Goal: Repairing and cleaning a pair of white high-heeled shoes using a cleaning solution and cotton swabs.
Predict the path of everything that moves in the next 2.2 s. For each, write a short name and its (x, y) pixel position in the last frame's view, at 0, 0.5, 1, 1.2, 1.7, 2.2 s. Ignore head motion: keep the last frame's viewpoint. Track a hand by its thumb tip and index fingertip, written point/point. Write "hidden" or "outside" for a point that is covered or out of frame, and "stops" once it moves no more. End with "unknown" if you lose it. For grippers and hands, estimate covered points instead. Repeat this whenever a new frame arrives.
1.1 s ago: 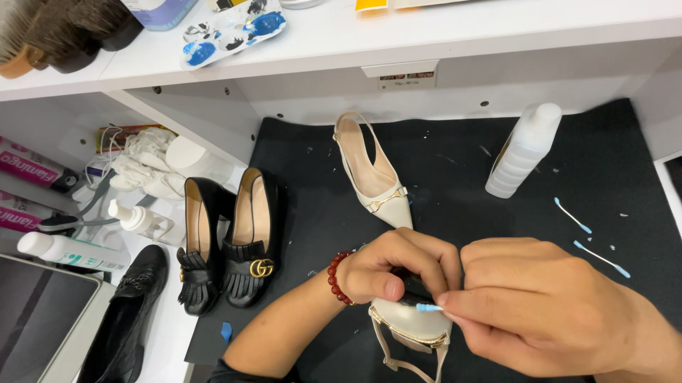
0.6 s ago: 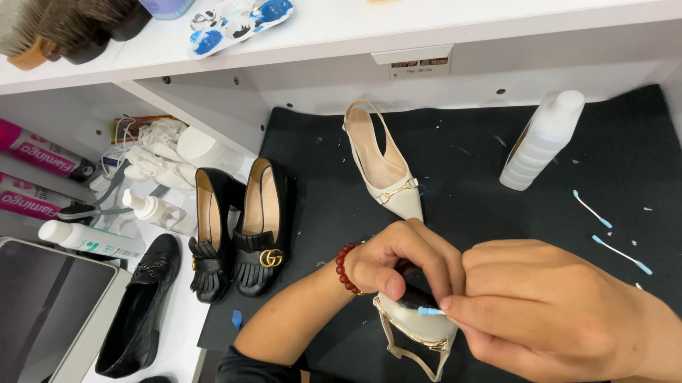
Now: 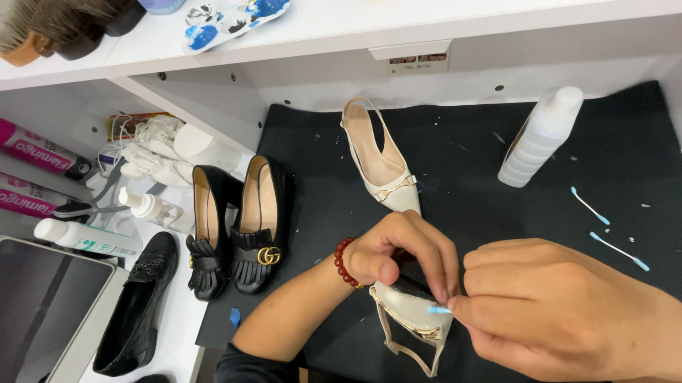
white slingback shoe with gold buckle: (411, 316) (409, 315) (410, 313) (412, 313) (415, 306) (417, 298)
blue-tipped cotton swab: (451, 311) (448, 305) (452, 305) (445, 291) (457, 299) (446, 281)
left hand: (385, 275)/(433, 297) (382, 277)/(432, 293) (381, 273)/(431, 290) (383, 276)/(432, 290) (387, 265)/(435, 283) (401, 251)/(441, 270)
right hand: (471, 335)/(469, 318) (464, 329)/(461, 309) (463, 326)/(466, 312) (448, 308)/(460, 299) (467, 309)/(475, 304) (456, 294)/(451, 279)

